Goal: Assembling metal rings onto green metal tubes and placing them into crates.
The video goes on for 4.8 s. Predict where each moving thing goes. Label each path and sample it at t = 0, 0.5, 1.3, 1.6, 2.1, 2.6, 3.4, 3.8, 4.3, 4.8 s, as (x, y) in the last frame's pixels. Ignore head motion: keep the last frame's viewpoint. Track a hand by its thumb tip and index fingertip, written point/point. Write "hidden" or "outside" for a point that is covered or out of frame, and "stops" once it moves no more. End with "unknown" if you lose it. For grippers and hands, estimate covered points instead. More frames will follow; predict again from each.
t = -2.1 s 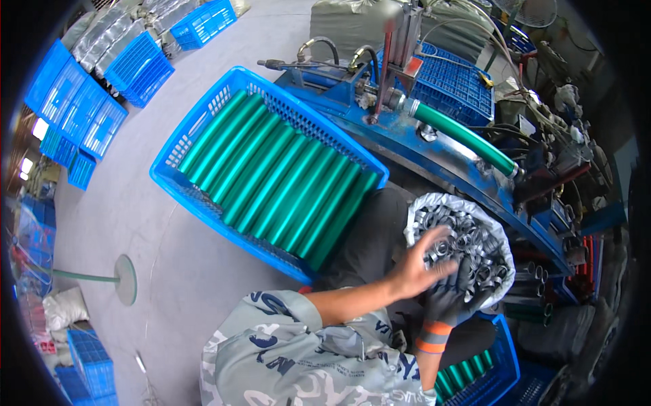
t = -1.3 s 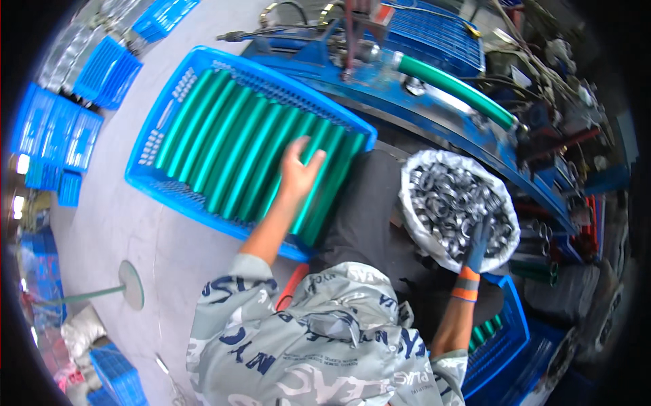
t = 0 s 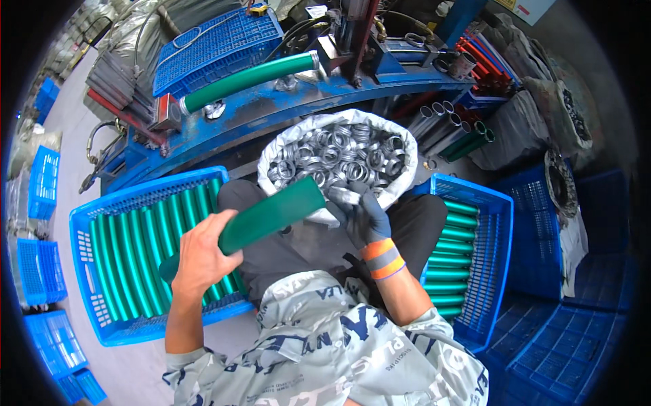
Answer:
green metal tube: (249, 225) (246, 240) (201, 228) (224, 231) (247, 220) (233, 222) (222, 215) (226, 214) (216, 205) (186, 190)
silver metal ring: (344, 195) (334, 205) (102, 199) (142, 255) (159, 248) (146, 255) (144, 254) (145, 253) (155, 254) (149, 248)
silver metal ring: hidden hidden (358, 171) (345, 170) (341, 183) (331, 190) (315, 181) (316, 181) (275, 175) (245, 163)
left hand: (234, 248)/(234, 215) (242, 257)/(246, 222) (209, 228)/(213, 204) (192, 235)/(209, 219) (207, 228)/(224, 214) (207, 229)/(219, 213) (204, 225)/(216, 210) (207, 222)/(216, 209) (181, 226)/(197, 213) (163, 218)/(181, 205)
right hand: (369, 196)/(349, 180) (338, 225)/(338, 182) (357, 182)/(357, 176) (361, 169)/(347, 165) (354, 191)/(340, 169) (334, 207)/(333, 170) (304, 186)/(317, 150) (307, 184)/(313, 154) (402, 147)/(335, 125) (288, 84)/(296, 102)

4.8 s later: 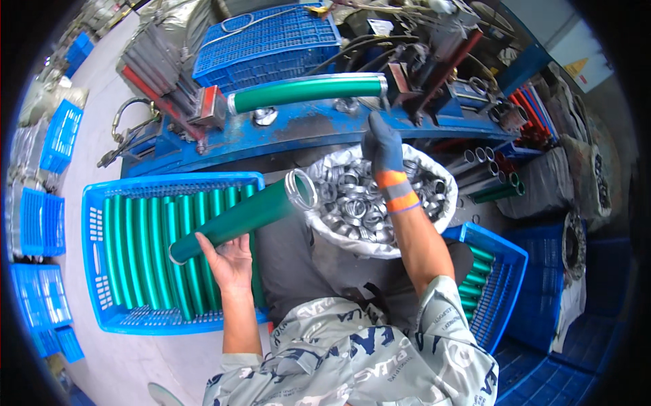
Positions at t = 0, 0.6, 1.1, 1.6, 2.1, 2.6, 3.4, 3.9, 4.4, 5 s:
green metal tube: (307, 90) (284, 60) (552, 219) (535, 243) (521, 251) (469, 364) (427, 351) hidden hidden hidden
green metal tube: (239, 219) (237, 192) (321, 82) (317, 85) (313, 89) (319, 92) stops
green metal tube: hidden hidden hidden hidden hidden hidden hidden hidden (181, 252) (299, 248)
silver metal ring: (176, 255) (158, 234) (227, 101) (232, 103) (225, 106) (235, 104) stops
silver metal ring: (301, 190) (319, 157) (407, 80) (398, 85) (391, 87) hidden hidden hidden (394, 93) (394, 93)
left hand: (200, 234)/(220, 219) (218, 205)/(230, 193) (313, 79)/(310, 83) (311, 80)/(310, 89) (305, 84)/(305, 88) (301, 104)/(304, 108) (210, 248)/(192, 253) (201, 255)/(170, 252) (199, 259)/(170, 253) (295, 266)/(291, 235)
right hand: (367, 119)/(371, 139) (356, 93)/(359, 57) (515, 247)/(516, 213) (504, 276)/(503, 242) (507, 282)/(496, 266) (455, 363)/(458, 365) (424, 350)/(425, 350) (407, 242)/(412, 234) (401, 238)/(405, 232) (434, 244)/(411, 227)

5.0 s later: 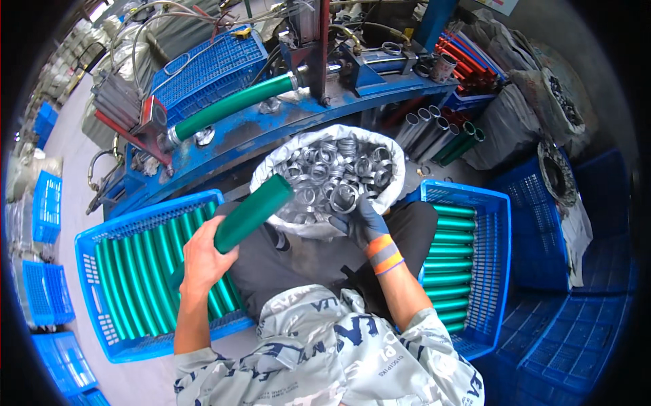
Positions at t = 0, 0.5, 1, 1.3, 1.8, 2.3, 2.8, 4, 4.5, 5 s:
green metal tube: (232, 229) (248, 241) (244, 240) (247, 243) (246, 241) (186, 225) (232, 230) (214, 231) (211, 220) (212, 224)
silver metal ring: (343, 197) (325, 210) (314, 204) (312, 209) (306, 202) (143, 154) (153, 258) (139, 265) stops
silver metal ring: hidden hidden hidden hidden hidden (378, 155) (333, 190) (298, 198) (291, 182) (293, 186)
left hand: (233, 246)/(222, 219) (241, 258)/(240, 227) (240, 256)/(240, 226) (243, 258)/(241, 231) (245, 260)/(238, 232) (226, 245)/(219, 216) (195, 239)/(214, 226) (196, 239)/(208, 224) (190, 236)/(202, 218) (191, 239)/(202, 219)
right hand: (363, 197)/(342, 191) (332, 224)/(327, 189) (317, 216)/(316, 187) (316, 236)/(309, 186) (318, 214)/(314, 169) (381, 167)/(381, 161) (358, 185)/(329, 177) (301, 203)/(296, 176) (282, 193)/(288, 159) (276, 202)/(287, 163)

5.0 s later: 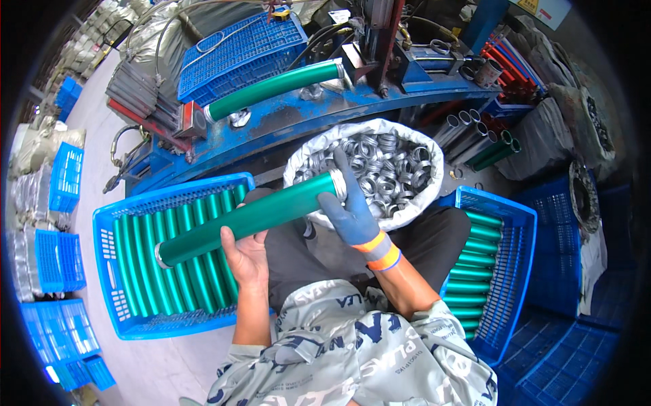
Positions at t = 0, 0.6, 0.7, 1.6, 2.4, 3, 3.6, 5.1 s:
green metal tube: (273, 86) (273, 86) (273, 86) (480, 126) (472, 163) (536, 245) (471, 357) hidden
green metal tube: (250, 220) (230, 198) (222, 196) (261, 82) (269, 88) (278, 89) stops
silver metal ring: (207, 114) (207, 114) (207, 114) (413, 212) (410, 246) (471, 290) (428, 355) hidden
silver metal ring: (340, 68) (340, 68) (340, 68) (522, 48) (512, 84) (590, 195) (512, 357) hidden
silver metal ring: (161, 256) (170, 242) (164, 241) (187, 114) (202, 115) (214, 115) hidden (206, 113)
silver metal ring: (339, 185) (291, 154) (280, 150) (339, 60) (339, 69) (343, 73) hidden (341, 66)
left hand: (222, 230)/(235, 209) (202, 214)/(218, 200) (197, 213)/(212, 199) (256, 78)/(262, 82) (263, 81)/(274, 90) (269, 81)/(280, 93) (271, 149)/(269, 145) (264, 200)/(255, 195)
right hand: (320, 200)/(334, 159) (303, 114)/(308, 95) (288, 100)/(294, 74) (439, 178)/(446, 158) (449, 210)/(438, 199) (511, 269)/(513, 259) (461, 348)/(458, 357) (386, 185)/(391, 163)

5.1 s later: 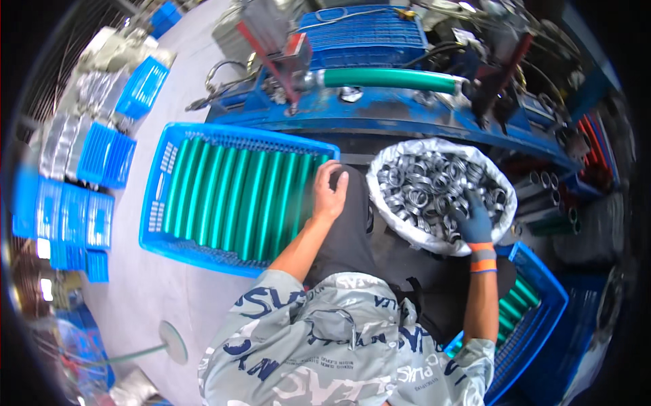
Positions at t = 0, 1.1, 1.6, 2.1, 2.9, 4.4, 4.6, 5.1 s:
green metal tube: (390, 78) (390, 78) (390, 78) (390, 78) (390, 78) (390, 78) (390, 78) (372, 25)
green metal tube: hidden hidden (189, 181) (211, 168) (355, 209) (330, 183) (324, 163) (346, 138)
silver metal ring: (320, 78) (320, 78) (320, 78) (320, 78) (320, 78) (320, 78) (320, 78) outside
silver metal ring: (459, 86) (459, 86) (459, 86) (459, 86) (459, 86) (459, 86) (459, 86) (509, 189)
silver metal ring: hidden hidden hidden (463, 209) (463, 223) (231, 169) (246, 166) (255, 116)
silver metal ring: hidden hidden hidden hidden (476, 226) (441, 198) (421, 141) (435, 111)
left hand: (345, 175)/(339, 167) (189, 204)/(164, 195) (200, 201)/(185, 192) (218, 201)/(202, 192) (328, 223)/(352, 192) (320, 185)/(328, 171) (291, 162)/(312, 158) (333, 127)/(348, 127)
right hand: (460, 211)/(472, 192) (449, 214)/(456, 200) (450, 218)/(458, 201) (447, 213)/(455, 202) (444, 240)/(454, 202) (431, 217)/(438, 181) (437, 115)/(442, 100) (431, 66)/(439, 37)

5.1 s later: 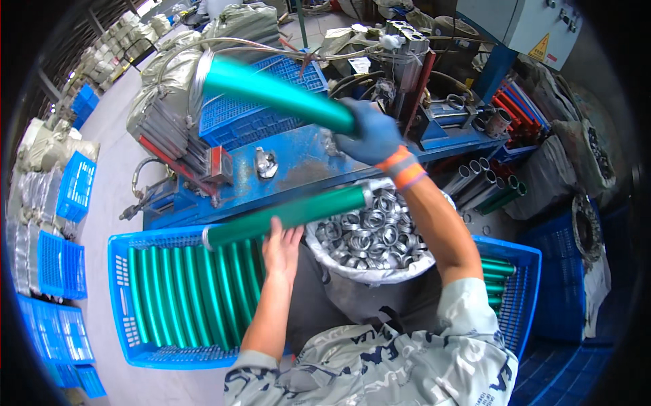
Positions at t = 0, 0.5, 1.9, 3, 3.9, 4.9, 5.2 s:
green metal tube: (285, 97) (572, 247) (495, 284) hidden hidden hidden hidden
green metal tube: (287, 215) (308, 137) stops
green metal tube: hidden hidden hidden (210, 283) (324, 282) (260, 272) (298, 272)
silver metal ring: (203, 77) (628, 180) hidden hidden hidden hidden hidden
silver metal ring: (459, 224) (504, 298) hidden hidden hidden hidden hidden
silver metal ring: (207, 239) (249, 155) hidden (259, 171) stops
silver metal ring: (367, 194) (386, 125) hidden (390, 141) stops
silver metal ring: hidden hidden hidden hidden (403, 260) (193, 214) (205, 289)
silver metal ring: hidden hidden hidden hidden hidden (383, 239) (394, 254)
left hand: (275, 216)/(287, 209) (302, 131)/(304, 135) (256, 298)/(234, 299) (228, 297)/(204, 294) (308, 299)/(316, 271) (297, 294)/(279, 261) (265, 278)/(277, 261)
right hand: (350, 132)/(352, 100) (533, 283)/(543, 263) (476, 288)/(484, 285) (389, 248)/(390, 228) (407, 272)/(407, 240) (380, 247)/(380, 244) (412, 263)/(394, 247)

